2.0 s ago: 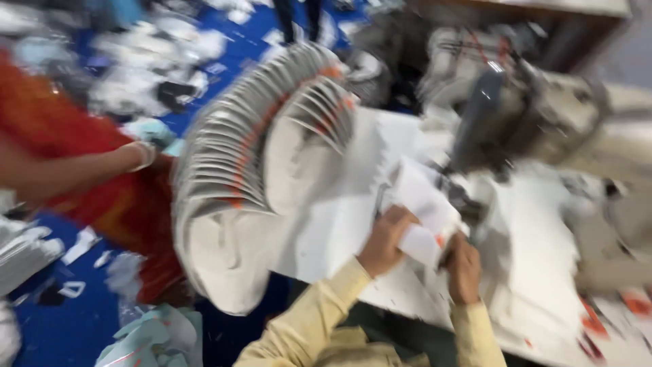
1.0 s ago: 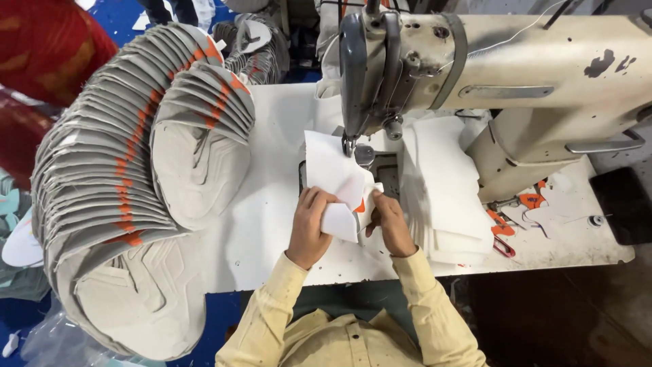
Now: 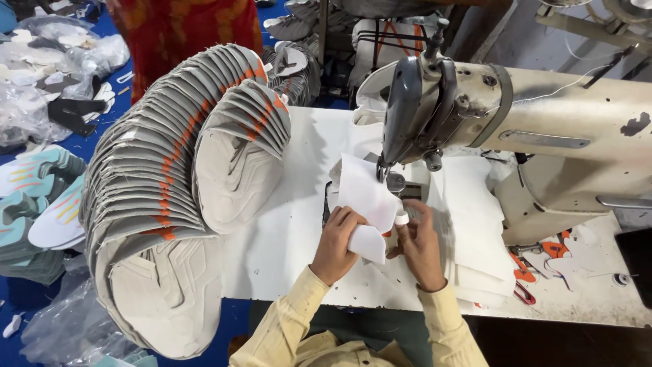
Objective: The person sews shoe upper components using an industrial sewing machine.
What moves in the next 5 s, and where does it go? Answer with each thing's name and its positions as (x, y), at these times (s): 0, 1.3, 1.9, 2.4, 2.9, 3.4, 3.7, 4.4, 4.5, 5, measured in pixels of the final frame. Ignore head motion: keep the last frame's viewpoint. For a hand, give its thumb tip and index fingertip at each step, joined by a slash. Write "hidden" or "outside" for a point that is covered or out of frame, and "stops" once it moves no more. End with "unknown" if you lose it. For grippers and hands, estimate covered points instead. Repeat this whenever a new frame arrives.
white fabric lining piece: (367, 201) (370, 203) (369, 190) (366, 163) (361, 175) (360, 176) (360, 176) (360, 195) (361, 195) (366, 179)
white and grey shoe upper with orange tab: (392, 226) (392, 226) (381, 221) (349, 200) (365, 207) (362, 230) (359, 229) (336, 215) (338, 216) (343, 203)
left hand: (359, 238)/(365, 227) (372, 236)/(383, 216) (372, 223)/(383, 202) (357, 177)/(365, 165) (357, 208)/(372, 190) (358, 209)/(372, 196) (355, 206)/(370, 190) (380, 225)/(385, 213) (390, 227)/(393, 215) (388, 215)/(389, 196)
right hand: (398, 225)/(399, 212) (395, 215)/(384, 234) (381, 215)/(369, 225) (373, 183)/(343, 190) (381, 191)/(359, 193) (372, 231)/(376, 213) (368, 221)/(369, 205) (394, 232)/(392, 217) (403, 229)/(398, 214) (396, 209)/(402, 194)

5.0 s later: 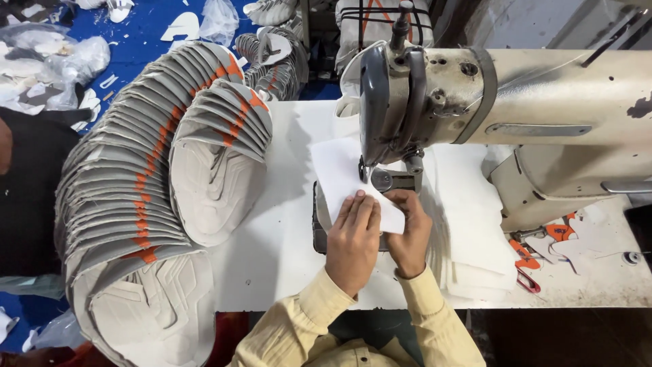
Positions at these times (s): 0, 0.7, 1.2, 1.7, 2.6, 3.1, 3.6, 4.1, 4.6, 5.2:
white and grey shoe upper with orange tab: (325, 212) (337, 228) (363, 234) (324, 217) (329, 207) stops
left hand: (373, 223)/(373, 202) (339, 199)/(339, 156) (365, 222)/(353, 170) (368, 236)/(365, 199) (373, 219)/(373, 205) (357, 220)/(360, 201) (359, 217)/(361, 203) stops
right hand: (384, 213)/(388, 197) (368, 209)/(384, 194) (370, 217)/(374, 206) (370, 238)/(371, 212) (365, 230)/(365, 214) (355, 230)/(353, 214) (352, 227)/(351, 226) (354, 228)/(355, 228) (355, 228)/(355, 225) (353, 228)/(353, 219)

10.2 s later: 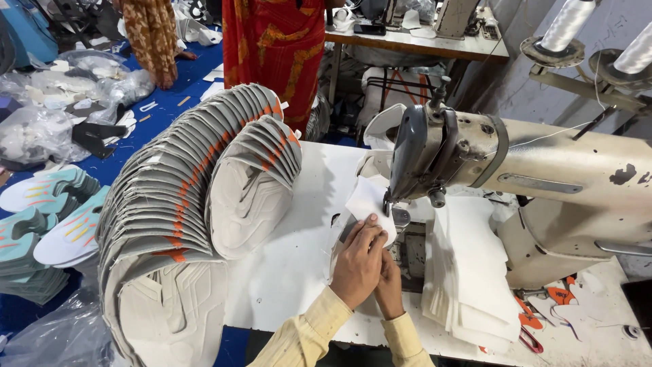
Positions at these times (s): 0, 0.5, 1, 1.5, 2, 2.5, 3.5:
white and grey shoe upper with orange tab: (344, 231) (342, 228) (368, 254) (355, 227) (352, 220) (348, 204) (361, 235)
left hand: (379, 248)/(382, 233) (378, 246)/(382, 232) (377, 241)/(384, 220) (384, 235)/(385, 220) (386, 234)/(386, 228) (380, 219)/(378, 214) (381, 242)/(386, 228)
right hand: (365, 262)/(367, 247) (368, 260)/(370, 243) (368, 257)/(365, 248) (367, 262)/(367, 249) (370, 257)/(368, 258) (365, 237)/(364, 243) (393, 237)/(389, 237)

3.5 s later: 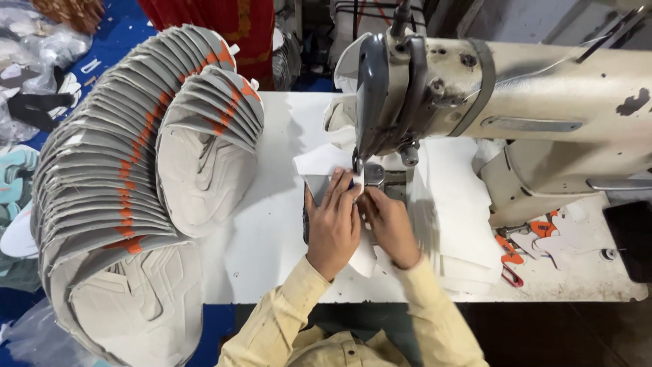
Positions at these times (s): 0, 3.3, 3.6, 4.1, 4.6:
white fabric lining piece: hidden hidden hidden (489, 205) (456, 311)
left hand: (353, 205)/(357, 189) (333, 265)/(336, 248) (463, 277)/(468, 255) (482, 252)/(485, 249) (433, 291)/(439, 287)
right hand: (367, 195)/(364, 195) outside outside (543, 277)/(537, 266) (462, 199)/(468, 173)

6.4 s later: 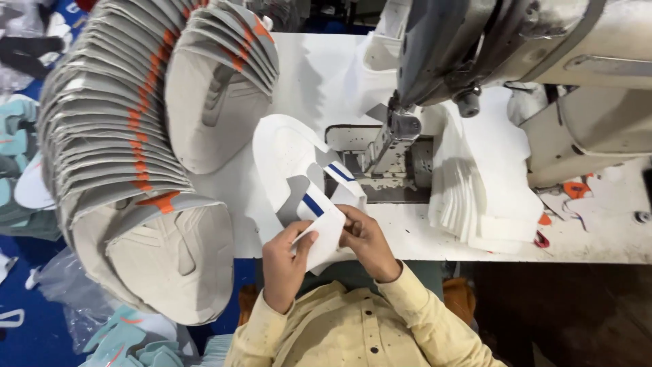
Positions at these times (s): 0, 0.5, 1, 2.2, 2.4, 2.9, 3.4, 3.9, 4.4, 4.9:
white shoe upper with blue stripes: (303, 175) (303, 179) (325, 143) (366, 83) (365, 83) (360, 81) (360, 84) (360, 89) (353, 86) (340, 128)
white fabric lining piece: (324, 240) (323, 240) (348, 215) (355, 155) (352, 157) (348, 164) (354, 160) (352, 163) (344, 166) (374, 188)
left hand: (315, 229)/(312, 226) (316, 227)/(309, 220) (342, 198)/(331, 172) (363, 137)/(365, 129) (362, 134)/(365, 124) (359, 129)/(361, 121) (361, 129)/(358, 126) (361, 146)/(357, 125) (363, 135)/(355, 119) (368, 164)/(360, 148)
right hand: (335, 231)/(328, 211) (334, 218)/(323, 214) (362, 183)/(360, 177) outside outside (629, 156)/outside (407, 198)/(397, 161) (391, 200)/(384, 183) (363, 187)/(353, 168) (404, 189)/(399, 189)

